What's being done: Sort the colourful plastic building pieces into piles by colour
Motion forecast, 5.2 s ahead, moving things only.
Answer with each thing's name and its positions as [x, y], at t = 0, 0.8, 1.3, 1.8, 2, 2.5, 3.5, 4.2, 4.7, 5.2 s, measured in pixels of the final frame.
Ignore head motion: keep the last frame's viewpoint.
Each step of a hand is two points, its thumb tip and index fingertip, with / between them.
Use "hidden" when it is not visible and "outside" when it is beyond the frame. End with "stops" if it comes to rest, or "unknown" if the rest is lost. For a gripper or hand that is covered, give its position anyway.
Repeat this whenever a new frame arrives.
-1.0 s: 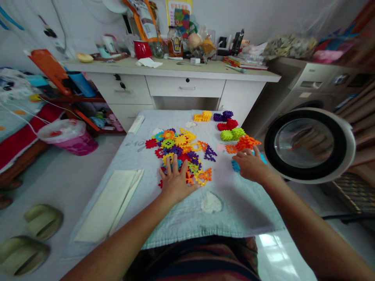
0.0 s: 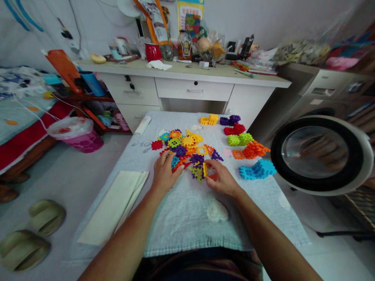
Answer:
yellow square piece with round hole: [204, 169] [210, 166] [210, 168] [211, 143] [209, 122] [202, 119] hidden hidden hidden hidden
small yellow building piece: hidden hidden hidden hidden hidden hidden [198, 139] [199, 135] [201, 127] [202, 119]
red round gear piece: [157, 145] [157, 145] [161, 143] [165, 142] stops
left hand: [182, 165]/[176, 154] [189, 165]/[183, 151] [171, 142]/[165, 138] [168, 141]/[163, 137] [169, 140]/[164, 138] stops
right hand: [207, 178]/[202, 162] [214, 171]/[212, 157] [207, 171]/[207, 160] [214, 147]/[207, 137] [211, 128]/[207, 119] [207, 119]/[202, 115] [199, 143]/[196, 135] [199, 140]/[195, 130] [199, 132]/[199, 123] [205, 119]/[200, 113]

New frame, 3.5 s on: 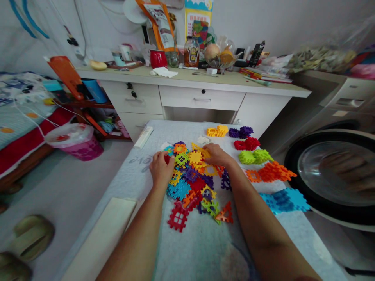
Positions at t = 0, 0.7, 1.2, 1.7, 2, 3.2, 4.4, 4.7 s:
small yellow building piece: [206, 155] [208, 151] [209, 142] [209, 131] [209, 130] hidden hidden hidden
yellow round gear piece: [196, 157] [196, 157] [196, 157] [196, 157] [196, 157] [203, 152] [212, 130] [211, 130]
right hand: [207, 160]/[203, 150] [207, 157]/[203, 145] [208, 148]/[207, 137] [214, 131]/[208, 124] [213, 130]/[207, 126] [204, 158]/[201, 148] [214, 132]/[212, 125] [214, 131]/[211, 125]

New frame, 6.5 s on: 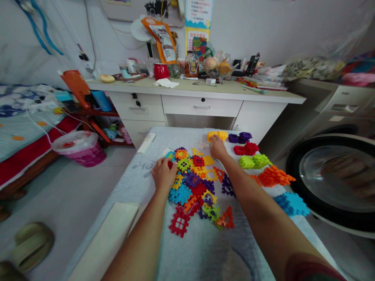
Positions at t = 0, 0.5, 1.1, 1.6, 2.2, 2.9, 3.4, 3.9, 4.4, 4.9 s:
solid yellow square piece: [208, 161] [208, 161] [208, 161] [212, 153] [215, 157] [222, 131] hidden hidden hidden hidden
yellow square window piece: hidden hidden hidden hidden hidden [201, 172] [201, 172] [206, 164] [214, 154] [212, 155]
right hand: [213, 147]/[209, 139] [213, 147]/[209, 139] [208, 152]/[205, 148] [214, 153]/[213, 153] [214, 162]/[214, 155] [225, 135]/[221, 128] [217, 135]/[214, 129] [207, 166]/[200, 159] [217, 160]/[213, 150] [211, 160]/[207, 145]

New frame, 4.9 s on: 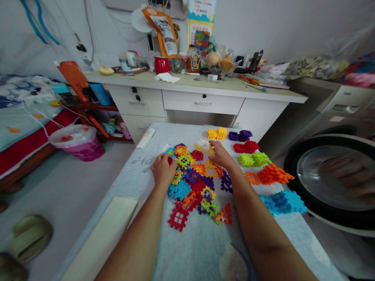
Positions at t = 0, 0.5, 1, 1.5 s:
yellow square window piece: [212, 151] [208, 154] [212, 136] [210, 132]
right hand: [211, 156]/[207, 142] [210, 161]/[204, 148] [211, 143]/[210, 134] [210, 134]/[210, 129]

